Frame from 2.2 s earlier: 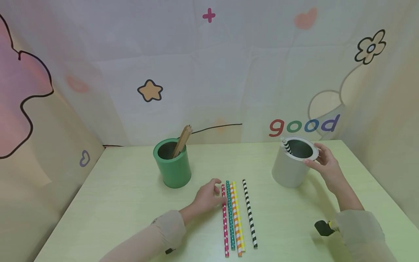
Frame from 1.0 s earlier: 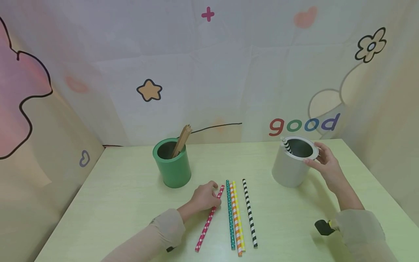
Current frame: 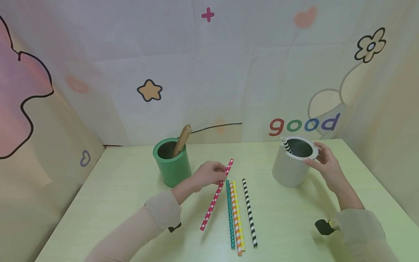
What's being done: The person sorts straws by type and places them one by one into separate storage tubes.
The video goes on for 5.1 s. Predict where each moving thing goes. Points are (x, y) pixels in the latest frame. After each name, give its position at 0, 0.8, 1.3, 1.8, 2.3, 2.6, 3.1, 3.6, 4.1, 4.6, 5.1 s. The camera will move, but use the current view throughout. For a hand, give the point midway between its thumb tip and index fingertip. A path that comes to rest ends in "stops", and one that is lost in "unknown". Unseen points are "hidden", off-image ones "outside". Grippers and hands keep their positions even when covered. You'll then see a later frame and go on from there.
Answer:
red polka-dot straw: (218, 193) (264, 145) (270, 129) (279, 138) (285, 144) stops
left hand: (229, 171) (257, 128) (260, 118) (267, 123) (276, 135) (279, 141) (277, 144) (261, 144) (241, 153) (231, 172) (232, 183)

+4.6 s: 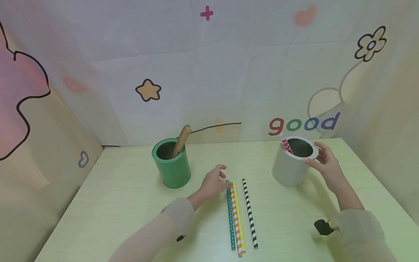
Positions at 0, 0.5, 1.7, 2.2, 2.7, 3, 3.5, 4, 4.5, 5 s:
teal dotted straw: (230, 215) (230, 215) (218, 212) (217, 212) (221, 198) (230, 179) (256, 149) (267, 132) (271, 133) (282, 140)
left hand: (230, 172) (232, 184) (223, 186) (224, 188) (226, 173) (231, 155) (249, 135) (256, 122) (259, 123) (272, 128)

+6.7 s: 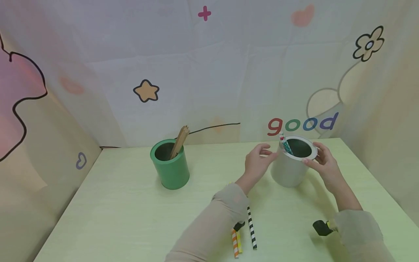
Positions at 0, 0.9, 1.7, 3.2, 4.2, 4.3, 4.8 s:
orange striped straw: (235, 243) (235, 243) (235, 243) (208, 223) (208, 217) (210, 214) (225, 199)
left hand: (271, 148) (240, 171) (231, 183) (221, 195) (217, 189) (218, 187) (228, 174)

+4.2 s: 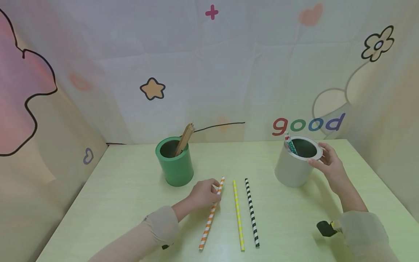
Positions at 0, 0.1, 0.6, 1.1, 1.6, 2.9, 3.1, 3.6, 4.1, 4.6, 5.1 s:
orange striped straw: (212, 213) (215, 210) (229, 196) (251, 170) (269, 142) (281, 133) (284, 136) (289, 144) (300, 150) stops
left hand: (221, 188) (222, 185) (232, 172) (247, 154) (260, 130) (273, 123) (277, 126) (283, 139) (282, 145) (273, 148) (255, 159)

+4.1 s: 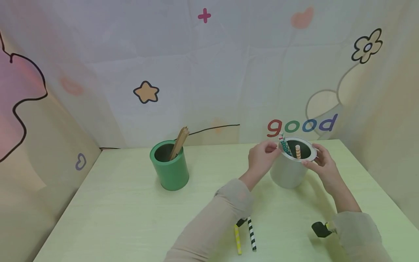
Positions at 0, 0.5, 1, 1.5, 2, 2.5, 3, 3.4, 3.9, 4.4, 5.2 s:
yellow straw: (238, 239) (238, 239) (238, 239) (238, 239) (238, 239) (228, 218) (212, 214) (211, 210) (218, 191) (238, 170) (270, 139)
left hand: (276, 147) (268, 149) (250, 161) (237, 177) (235, 186) (232, 188) (223, 187) (224, 183) (228, 166) (239, 145) (257, 125)

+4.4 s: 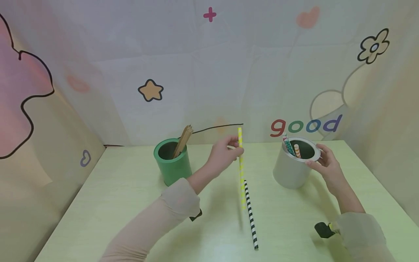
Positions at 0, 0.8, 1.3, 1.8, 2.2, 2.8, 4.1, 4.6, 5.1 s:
yellow straw: (242, 168) (275, 138) (275, 134) (284, 141) (286, 145) (291, 148) stops
left hand: (242, 144) (261, 124) (264, 125) (273, 130) (277, 137) (273, 142) (245, 178) (249, 188) (248, 189)

